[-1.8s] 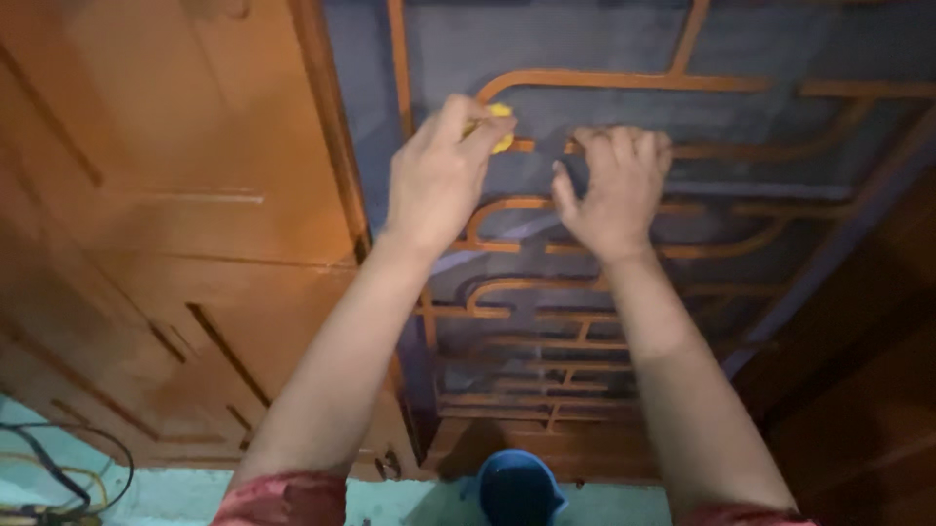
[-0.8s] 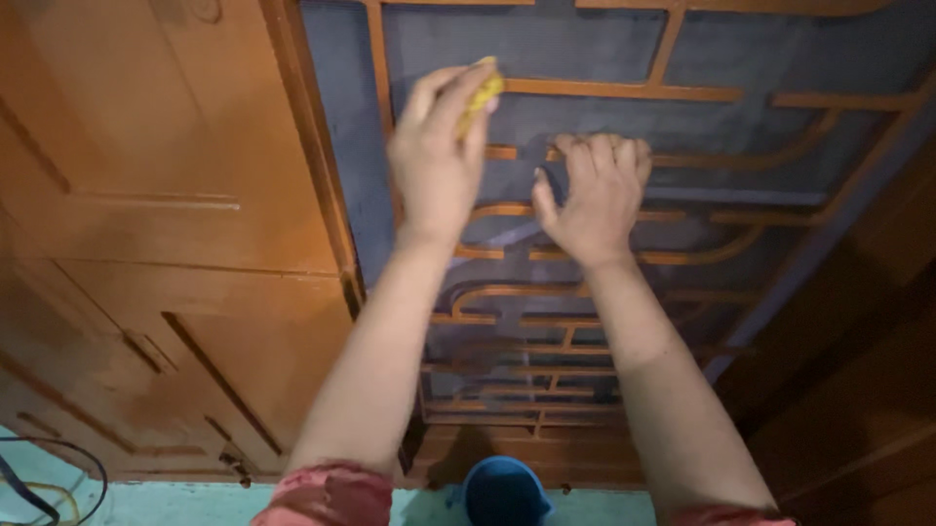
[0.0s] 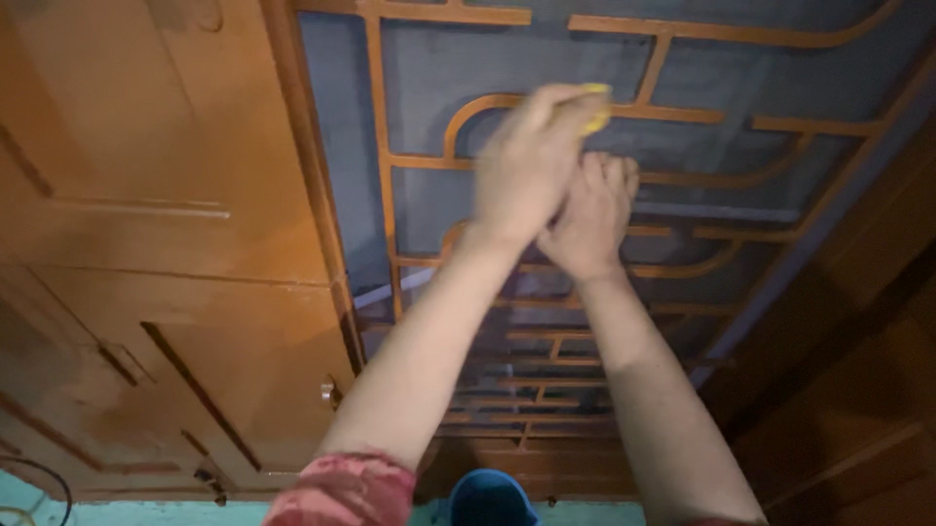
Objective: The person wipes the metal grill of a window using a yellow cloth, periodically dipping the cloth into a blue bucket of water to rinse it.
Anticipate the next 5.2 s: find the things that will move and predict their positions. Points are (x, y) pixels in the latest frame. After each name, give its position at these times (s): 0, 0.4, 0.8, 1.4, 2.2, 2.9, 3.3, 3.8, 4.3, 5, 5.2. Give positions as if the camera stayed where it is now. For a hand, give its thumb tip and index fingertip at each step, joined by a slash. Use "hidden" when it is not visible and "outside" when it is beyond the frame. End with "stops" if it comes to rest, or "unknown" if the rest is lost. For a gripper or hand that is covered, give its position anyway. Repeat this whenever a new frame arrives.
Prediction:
yellow cloth: (594, 110) (600, 153) (679, 199) (705, 82) (702, 51) (635, 115) (617, 109) (661, 95) (700, 85) (706, 75) (688, 68)
left hand: (577, 128)/(589, 102) (598, 164)/(605, 130) (670, 233)/(680, 156) (575, 85)/(575, 56) (553, 90)/(563, 63) stops
right hand: (530, 193)/(559, 165) (529, 192)/(570, 153) (653, 244)/(699, 193) (687, 92)/(709, 59) (687, 59)/(688, 41) (631, 108)/(615, 106) (620, 112)/(612, 101) (657, 93)/(648, 97) (682, 81)/(685, 64) (698, 55)/(708, 40) (679, 56)/(693, 43)

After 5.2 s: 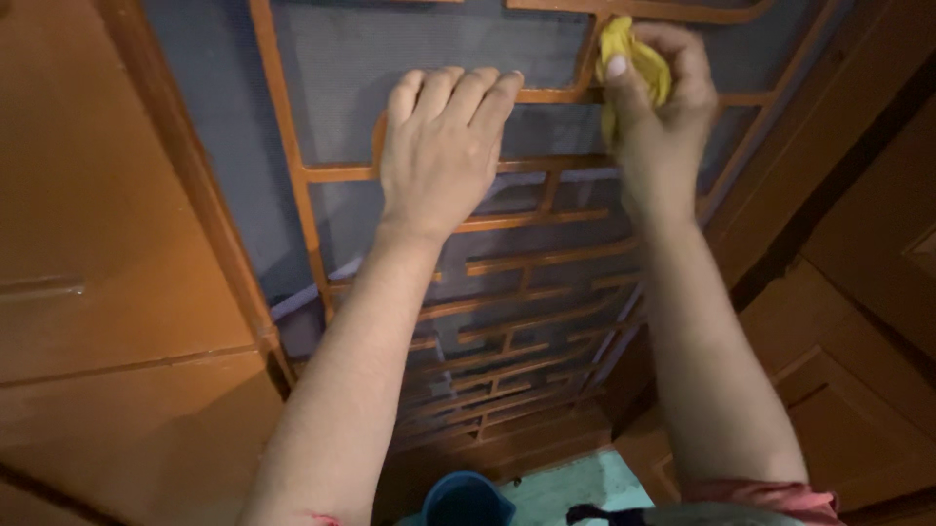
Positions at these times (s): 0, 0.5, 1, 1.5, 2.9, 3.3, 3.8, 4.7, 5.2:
yellow cloth: (632, 70) (641, 81) (636, 40) (562, 66) (679, 74) (702, 89) (704, 93) (783, 61) (786, 72)
right hand: (624, 59)/(634, 46) (632, 60)/(637, 49) (612, 50)/(619, 27) (566, 64)/(560, 45) (676, 93)/(679, 66) (712, 105)/(715, 75) (708, 117)/(716, 87) (766, 95)/(768, 60) (781, 104)/(790, 64)

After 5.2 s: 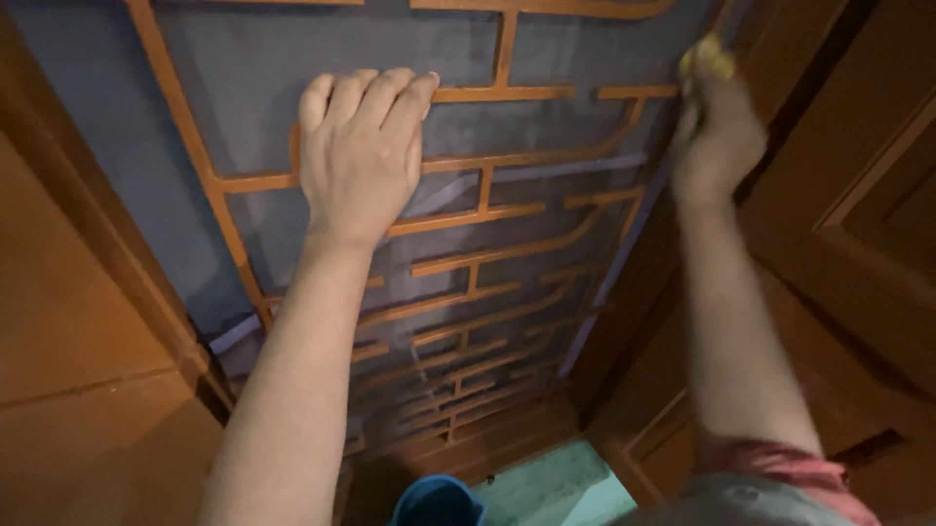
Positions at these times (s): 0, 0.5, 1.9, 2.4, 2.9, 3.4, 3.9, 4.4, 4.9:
yellow cloth: (708, 60) (676, 57) (408, 456) (331, 469) (311, 457) (277, 475) (254, 383) (216, 297) (223, 311)
left hand: (413, 104)/(424, 84) (401, 112)/(413, 85) (333, 490)/(295, 442) (243, 487)/(304, 420) (277, 473)/(296, 447) (271, 493)/(228, 447) (276, 393)/(246, 383) (240, 284)/(172, 278) (243, 298)/(199, 293)
right hand: (707, 91)/(710, 53) (684, 84)/(681, 48) (438, 386)/(427, 405) (379, 456)/(369, 439) (342, 479)/(347, 457) (300, 503)/(294, 477) (327, 303)/(312, 272) (325, 286)/(318, 262) (327, 288)/(322, 263)

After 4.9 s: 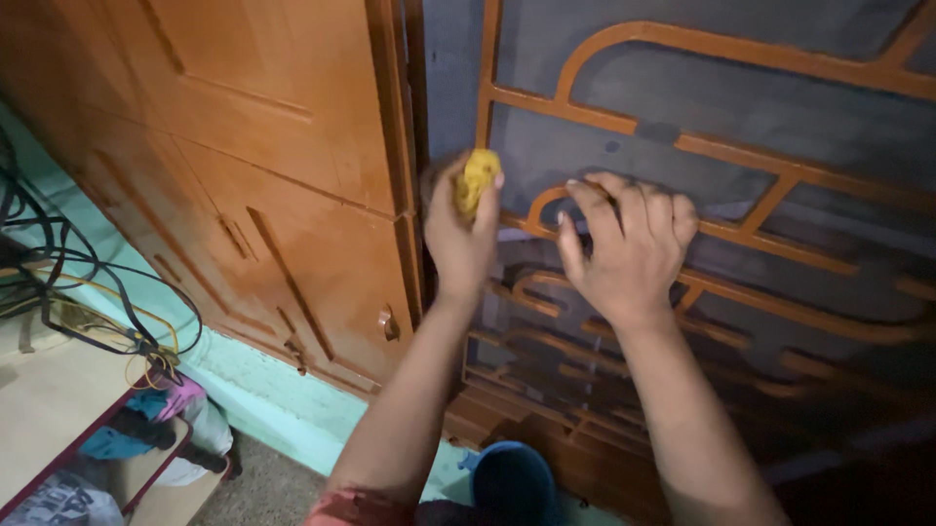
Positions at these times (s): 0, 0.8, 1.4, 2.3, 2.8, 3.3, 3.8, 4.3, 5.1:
yellow cloth: (477, 181) (478, 130) (481, 132) (478, 187) (482, 184) (516, 180) (534, 152) (551, 160) (539, 161)
left hand: (496, 179)/(470, 156) (503, 138)/(466, 121) (504, 141)/(468, 130) (495, 185)/(468, 173) (495, 189)/(472, 171) (524, 184)/(510, 156) (537, 128)/(553, 126) (558, 141)/(573, 138) (543, 137)/(563, 132)
right hand: (566, 212)/(577, 186) (570, 220)/(577, 190) (572, 226)/(578, 193) (570, 226)/(576, 191) (570, 227)/(576, 191) (562, 236)/(573, 189) (576, 236)/(605, 186) (607, 236)/(621, 195) (614, 235)/(626, 213)

